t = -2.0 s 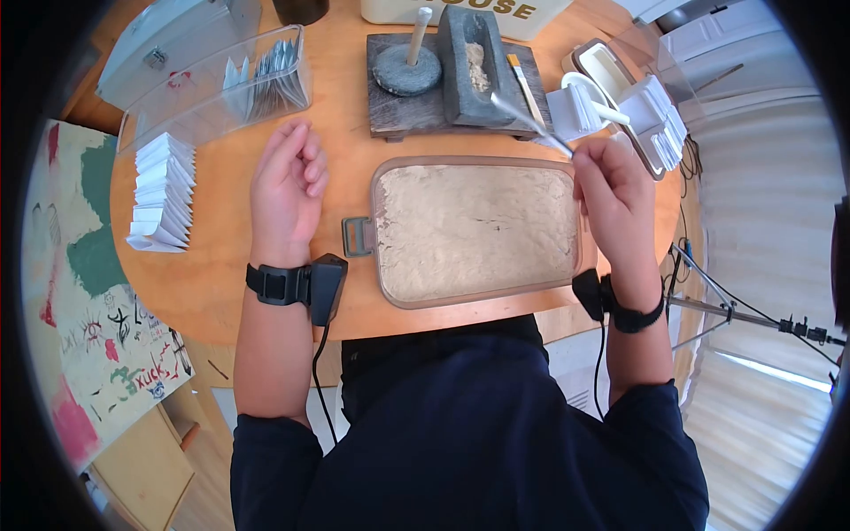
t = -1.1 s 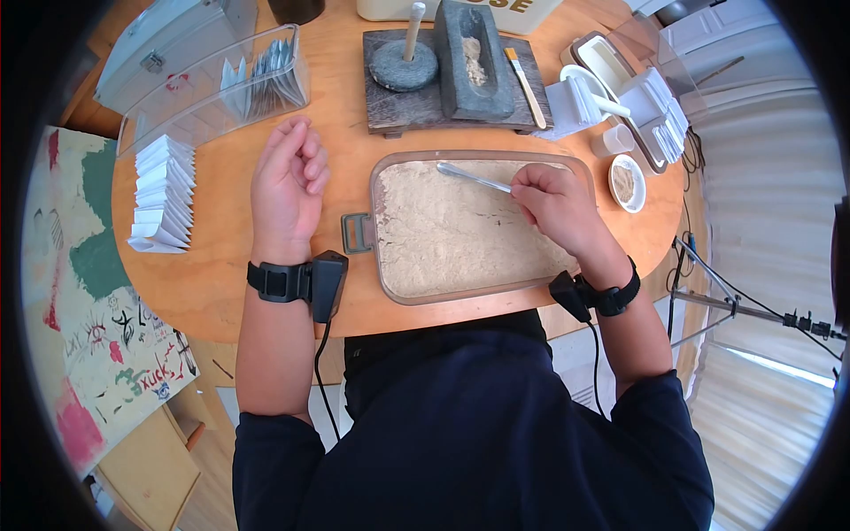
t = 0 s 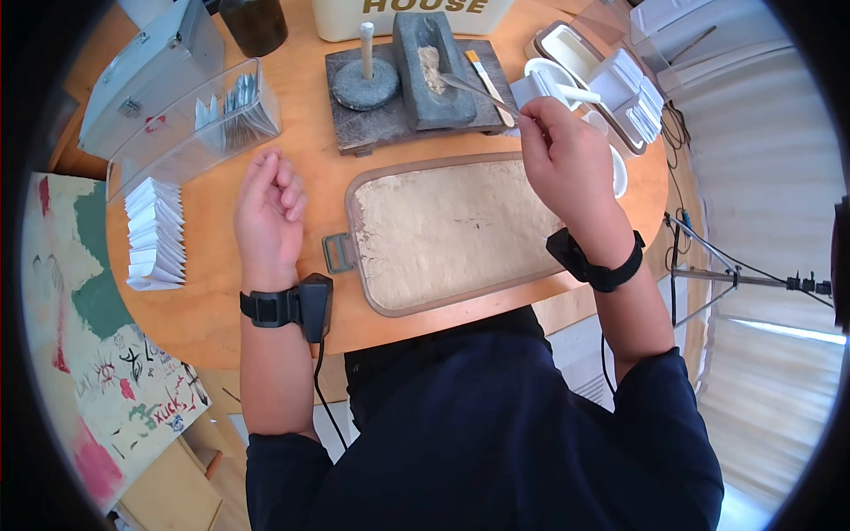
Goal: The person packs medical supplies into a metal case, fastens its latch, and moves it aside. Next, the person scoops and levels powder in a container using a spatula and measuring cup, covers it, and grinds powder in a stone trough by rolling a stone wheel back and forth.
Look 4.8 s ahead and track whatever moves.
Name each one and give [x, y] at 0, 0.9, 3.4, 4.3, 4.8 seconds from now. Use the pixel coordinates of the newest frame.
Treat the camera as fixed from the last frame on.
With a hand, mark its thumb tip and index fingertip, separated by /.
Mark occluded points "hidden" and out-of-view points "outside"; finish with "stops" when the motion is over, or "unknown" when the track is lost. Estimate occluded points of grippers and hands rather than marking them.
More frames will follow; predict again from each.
slim metal spatula: [489, 98] [568, 184] [558, 188] stops
right hand: [528, 119]/[529, 117] [598, 200]/[593, 203] [581, 202]/[578, 207] [582, 203]/[584, 208] [583, 201]/[585, 208]

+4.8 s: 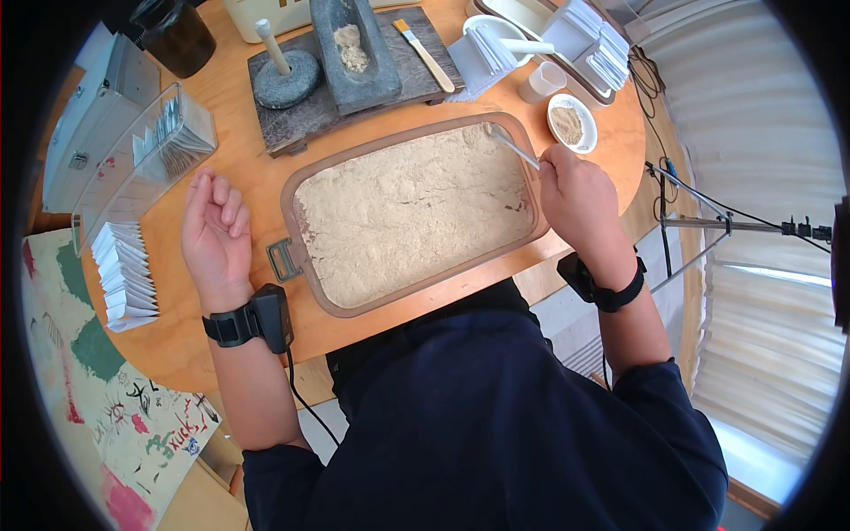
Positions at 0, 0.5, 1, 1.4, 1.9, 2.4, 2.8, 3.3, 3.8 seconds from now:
slim metal spatula: [521, 153] [511, 158] [426, 66] [404, 63] [397, 72] [503, 146] [517, 157] [486, 150] [418, 157]
right hand: [545, 162]/[550, 168] [544, 165]/[543, 174] [476, 82]/[478, 89] [443, 84]/[449, 80] [447, 89]/[452, 87] [536, 151]/[536, 154] [550, 162]/[549, 165] [519, 153]/[518, 156] [456, 149]/[454, 149]

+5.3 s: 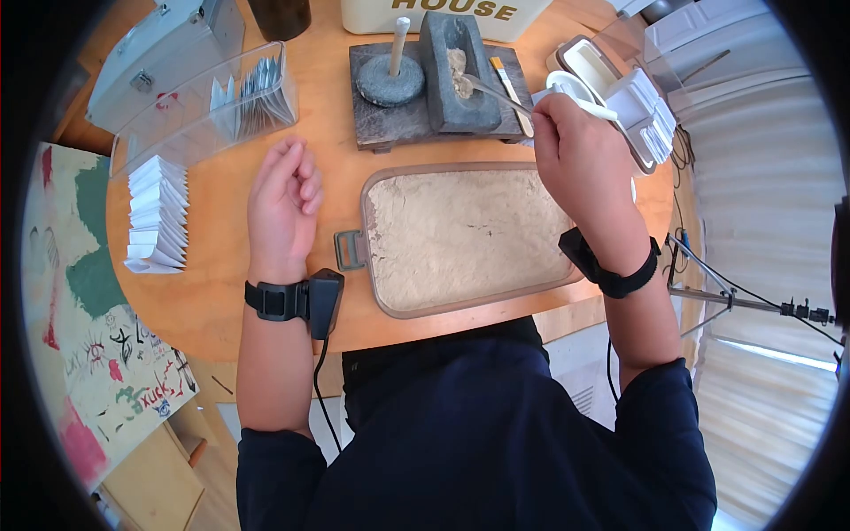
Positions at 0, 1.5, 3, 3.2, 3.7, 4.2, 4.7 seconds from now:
slim metal spatula: [505, 100] [535, 255] [455, 272] [473, 225] [456, 249] [443, 277] [448, 277]
right hand: [540, 115]/[546, 119] [570, 259]/[569, 254] [504, 268]/[504, 267] [513, 240]/[515, 242] [497, 247]/[500, 247] [488, 273]/[489, 271] [498, 267]/[502, 267]

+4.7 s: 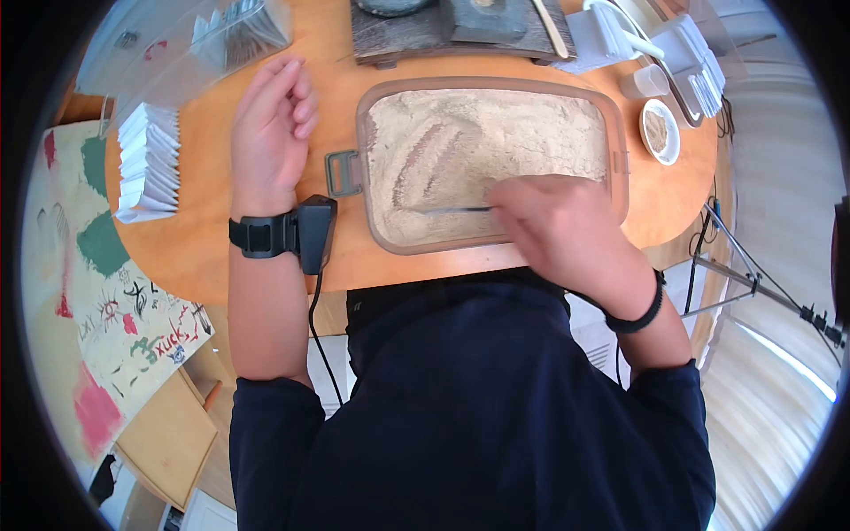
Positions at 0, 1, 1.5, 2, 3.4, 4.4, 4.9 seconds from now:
slim metal spatula: [458, 208] [522, 117] [439, 136] [424, 145] [421, 181] [551, 12] [597, 139]
right hand: [520, 201]/[524, 201] [564, 139]/[569, 142] [488, 144]/[490, 140] [473, 153]/[472, 152] [463, 194]/[458, 200] [600, 57]/[602, 55] [617, 164]/[621, 165]

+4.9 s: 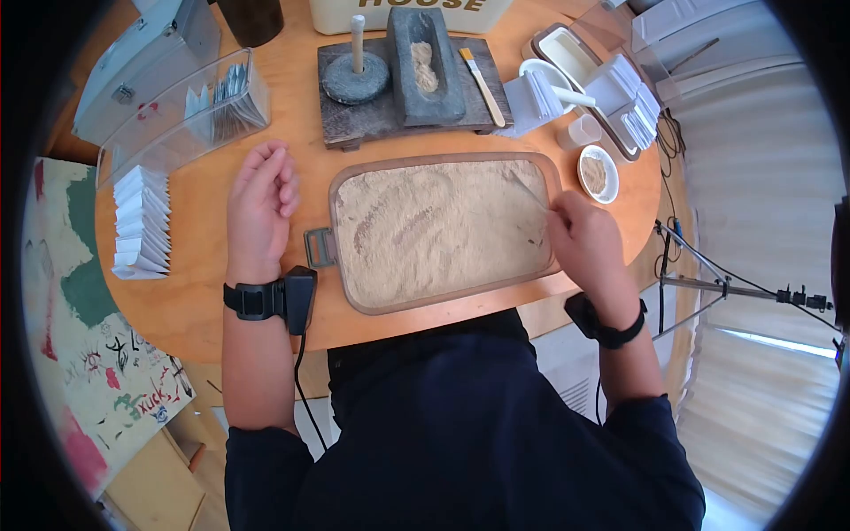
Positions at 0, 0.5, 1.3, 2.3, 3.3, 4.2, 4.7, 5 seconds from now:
slim metal spatula: [534, 194] [451, 203] [410, 257] [465, 263] [492, 222] [516, 255] [537, 195] [556, 215]
right hand: [554, 213]/[557, 213] [488, 223]/[494, 221] [449, 255]/[455, 253] [504, 262]/[503, 257] [520, 225]/[524, 224] [555, 248]/[556, 246] [555, 212]/[559, 213] [583, 229]/[585, 228]

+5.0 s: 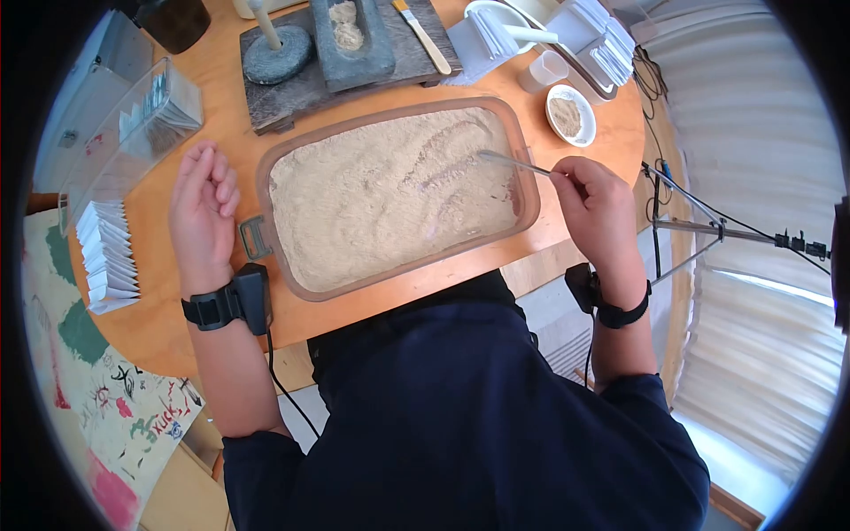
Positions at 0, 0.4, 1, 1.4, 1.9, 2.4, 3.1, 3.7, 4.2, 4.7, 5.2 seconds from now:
slim metal spatula: [522, 165] [526, 171] [510, 219] [511, 200] [512, 198] [513, 187] [509, 204] [539, 189] [584, 129] stops
right hand: [556, 177]/[558, 175] [561, 183]/[563, 181] [549, 216]/[550, 213] [549, 205]/[547, 200] [547, 199]/[559, 197] [545, 191]/[555, 190] [548, 208]/[545, 205] [576, 189]/[569, 183] [606, 156]/[609, 143] [533, 185]/[528, 181] [535, 192]/[532, 188]

